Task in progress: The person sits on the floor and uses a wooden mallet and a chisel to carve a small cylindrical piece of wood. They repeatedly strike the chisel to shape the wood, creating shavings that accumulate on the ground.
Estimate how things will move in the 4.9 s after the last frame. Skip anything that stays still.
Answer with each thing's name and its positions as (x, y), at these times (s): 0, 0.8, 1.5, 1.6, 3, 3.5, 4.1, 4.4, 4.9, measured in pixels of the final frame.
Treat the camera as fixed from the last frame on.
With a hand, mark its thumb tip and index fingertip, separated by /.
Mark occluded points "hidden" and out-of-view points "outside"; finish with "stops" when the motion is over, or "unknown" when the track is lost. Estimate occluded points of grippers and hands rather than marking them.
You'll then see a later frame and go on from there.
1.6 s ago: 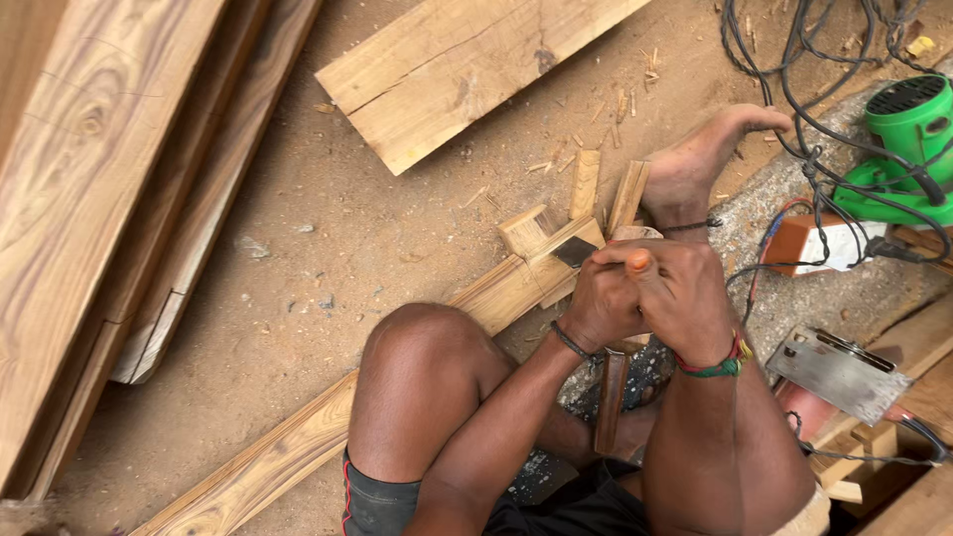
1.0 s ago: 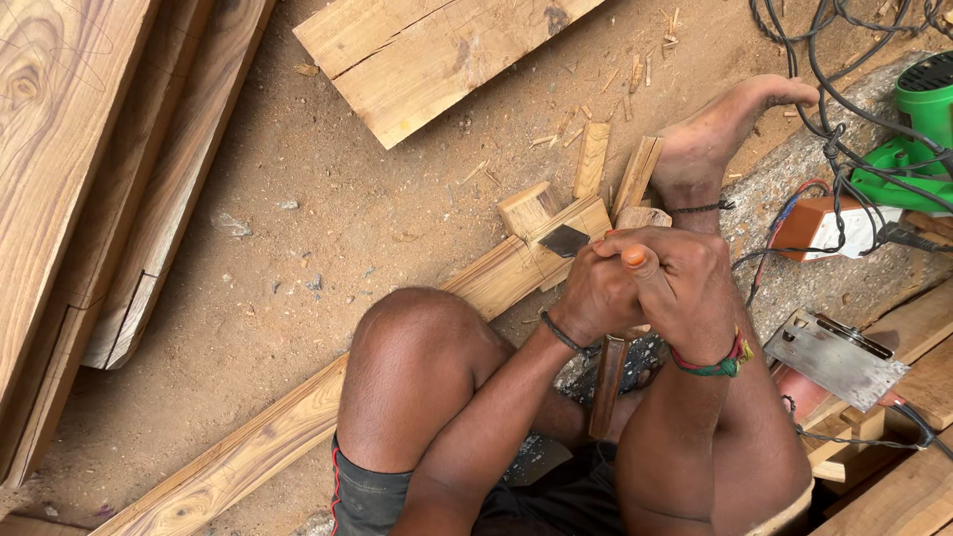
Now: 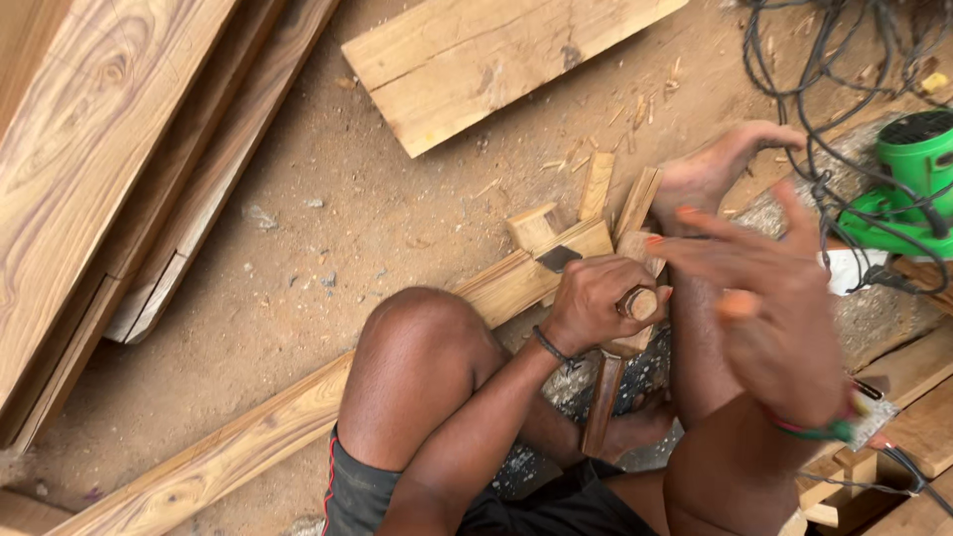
wood-handled chisel: (603, 284) (619, 267) (601, 268) (592, 268) (674, 392) (679, 438) (727, 472) (696, 446) (645, 371)
long narrow wooden plank: (310, 411) (310, 411) (310, 411) (310, 411) (310, 411) (310, 411) (262, 452) (267, 458) outside
left hand: (663, 301)/(649, 283) (686, 284)/(660, 279) (655, 298)/(645, 278) (652, 305)/(648, 285) (729, 478)/(716, 434) (302, 301)/(250, 256) (318, 379)/(274, 368) (312, 387)/(290, 377) (591, 474)/(625, 390)
right hand: (725, 286)/(658, 257) (752, 330)/(743, 272) (598, 245)/(591, 251) (622, 253)/(600, 254) (622, 361)/(654, 333) (653, 447)/(638, 428) (693, 474)/(675, 453) (663, 447)/(643, 429) (629, 379)/(632, 375)

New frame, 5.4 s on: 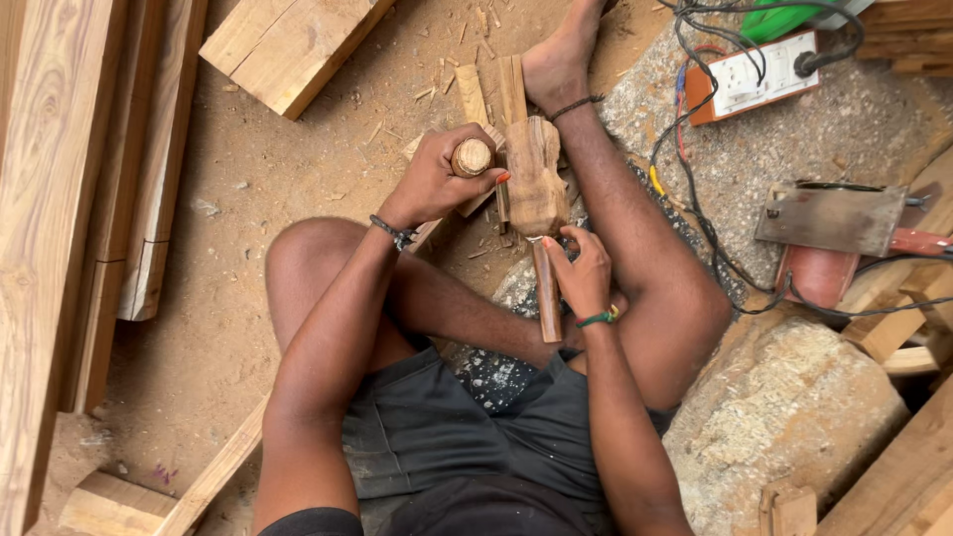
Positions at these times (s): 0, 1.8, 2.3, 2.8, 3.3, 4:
wood-handled chisel: (471, 162) (467, 163) (463, 173) (462, 116) (461, 59) (479, 76)
wooden mallet: (538, 213) hidden (772, 170) (534, 169) (670, 243) (751, 251)
left hand: (507, 177)/(493, 164) (496, 180)/(482, 168) (496, 190)/(476, 178) (492, 186)/(488, 164) (504, 57)/(485, 61) (513, 92)/(496, 75)

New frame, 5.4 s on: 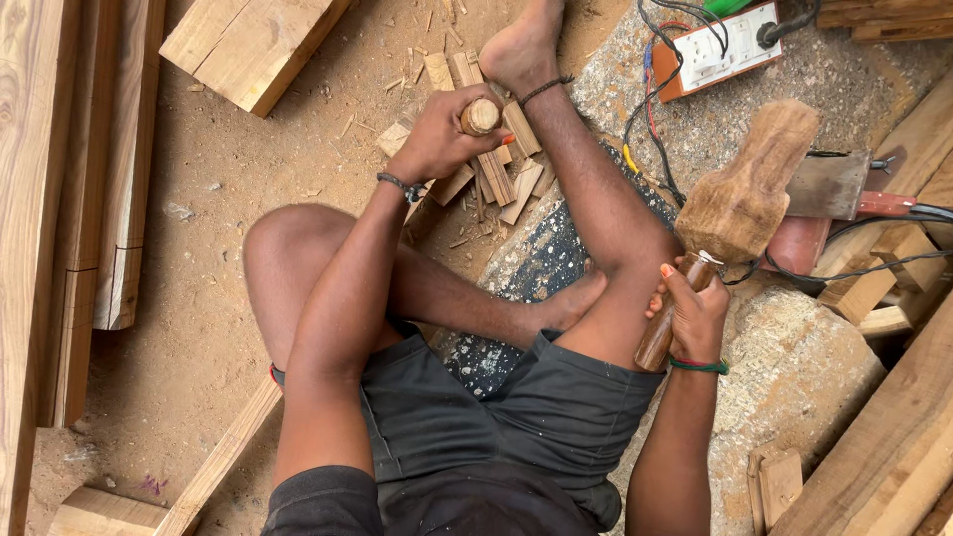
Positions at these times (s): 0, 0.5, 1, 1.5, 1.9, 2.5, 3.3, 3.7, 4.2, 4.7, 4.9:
wood-handled chisel: (475, 122) (478, 128) (480, 125) (474, 125) (467, 129) (469, 130) (468, 129) (477, 127) (444, 102) (461, 111) (460, 121)
wooden mallet: (730, 220) (734, 223) (733, 221) (731, 224) (725, 222) (741, 222) (648, 171) (605, 148) (751, 222) (662, 208) (674, 204)
left hand: (508, 140)/(496, 126) (511, 144)/(500, 130) (512, 144)/(498, 130) (508, 144)/(492, 131) (499, 146)/(483, 133) (500, 151)/(484, 137) (496, 152)/(489, 129) (501, 152)/(495, 129) (476, 125)/(462, 111) (501, 142)/(481, 113) (497, 140)/(480, 120)
right hand: (667, 268)/(677, 262) (674, 269)/(683, 264) (673, 267)/(682, 264) (669, 270)/(681, 265) (662, 268)/(673, 264) (633, 251)/(649, 243) (532, 159)/(550, 134) (569, 225)/(590, 204) (638, 243)/(649, 243) (586, 260)/(596, 252) (593, 258)/(602, 251)

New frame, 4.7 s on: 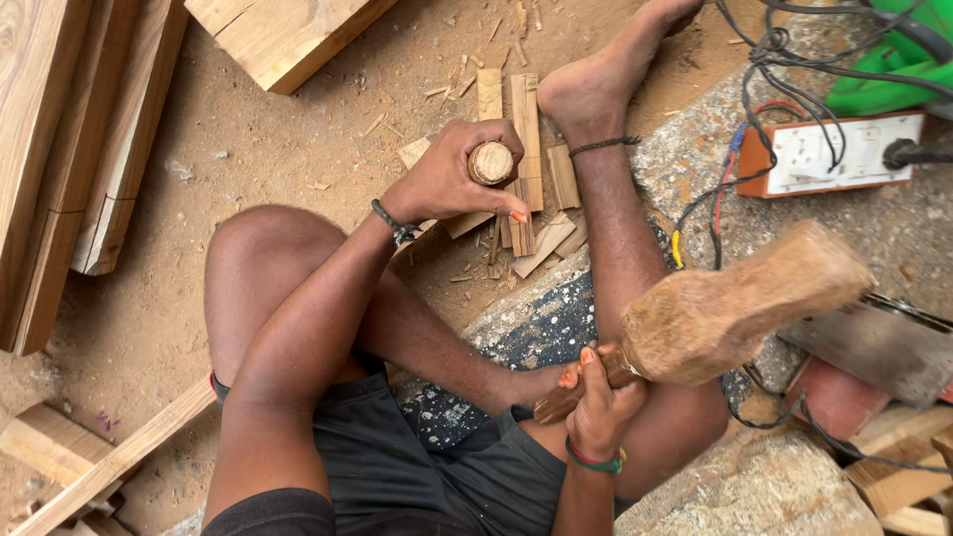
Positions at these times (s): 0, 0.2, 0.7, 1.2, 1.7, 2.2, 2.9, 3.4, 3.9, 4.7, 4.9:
wood-handled chisel: (487, 165) (485, 171) (489, 171) (484, 167) (483, 160) (484, 160) (479, 158) (473, 174) (484, 139) (471, 152) (402, 108)
wooden mallet: (692, 328) (708, 328) (703, 319) (701, 317) (688, 308) (676, 300) (942, 376) (641, 218) outside (626, 208) (668, 335)
left hand: (524, 217)/(511, 171) (522, 206)/(509, 174) (524, 194)/(511, 175) (521, 186)/(502, 170) (521, 182)/(506, 160) (520, 183)/(506, 160) (513, 184)/(499, 161) (498, 198)/(493, 173) (525, 171)/(506, 152) (499, 182)/(498, 157) (454, 127)/(433, 105)
right hand: (588, 353)/(601, 349) (597, 355)/(609, 350) (593, 347)/(606, 345) (594, 343)/(607, 341) (585, 334)/(599, 334) (578, 331)/(589, 333) (677, 323)/(696, 330) (617, 292)/(665, 293) (682, 353)/(697, 361) (606, 309)/(640, 316) (604, 396)/(639, 396)

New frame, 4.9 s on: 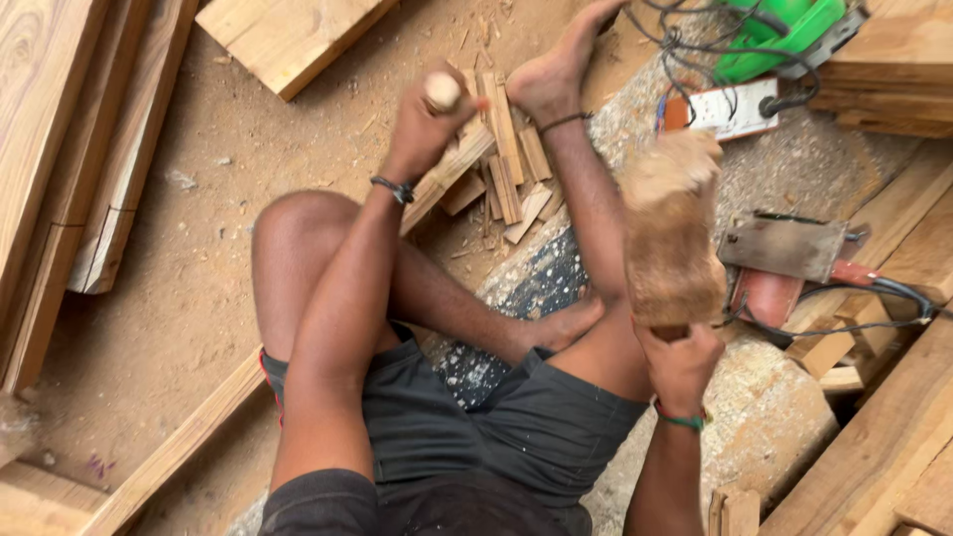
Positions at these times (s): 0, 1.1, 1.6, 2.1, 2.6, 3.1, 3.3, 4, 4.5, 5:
wood-handled chisel: (441, 97) (402, 179) (467, 198) (436, 191) (430, 184) (446, 175) (449, 172) (446, 183) (458, 187) (470, 191)
wooden mallet: (673, 253) (729, 309) (724, 298) (731, 297) (728, 295) (723, 294) (724, 298) (920, 387) (560, 229) outside
left hand: (486, 108)/(465, 94) (437, 154)/(406, 155) (514, 208)/(482, 158) (477, 193)/(464, 189) (476, 184)/(453, 183) (488, 178)/(467, 175) (494, 178)/(472, 174) (489, 184)/(468, 180) (498, 196)/(486, 178) (508, 196)/(491, 189)
right hand: (633, 315)/(659, 311) (669, 351)/(672, 354) (663, 343)/(666, 345) (667, 339)/(671, 343) (666, 336)/(670, 339) (660, 333)/(664, 339) (657, 339)/(663, 344) outside (618, 275)/(646, 277) outside/(935, 362)

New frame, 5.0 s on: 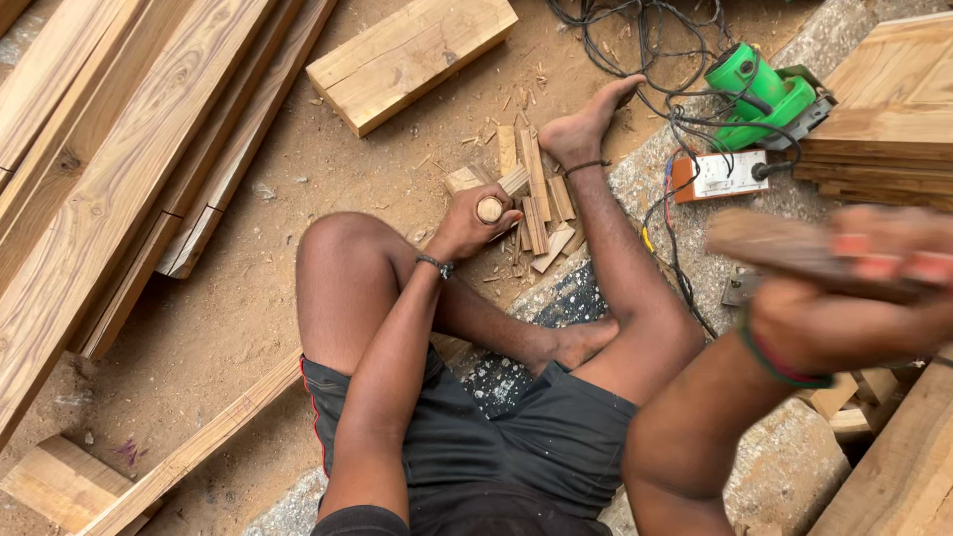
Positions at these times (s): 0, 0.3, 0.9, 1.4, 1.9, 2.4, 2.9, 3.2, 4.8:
wood-handled chisel: (488, 211) (488, 212) (488, 214) (475, 212) (459, 185) (494, 209) (463, 187) (477, 175) (484, 189)
wooden mallet: (841, 261) (538, 237) (849, 273) (724, 198) (872, 346) (810, 315) (821, 313) (823, 316) (856, 253)
left hand: (519, 216)/(506, 212) (516, 223)/(503, 216) (519, 218)/(505, 213) (511, 215)/(498, 213) (499, 187)/(484, 188) (519, 213)/(504, 203) (507, 190)/(490, 192) (510, 173)/(495, 174) (516, 191)/(499, 188)
right hand: (855, 258)/(830, 263) (593, 276)/(608, 256) (853, 277)/(851, 272) (643, 254)/(658, 251) (845, 307)/(860, 323) (901, 324)/(859, 332) (916, 353)/(864, 337) (923, 358)/(867, 343) (949, 320)/(942, 285)

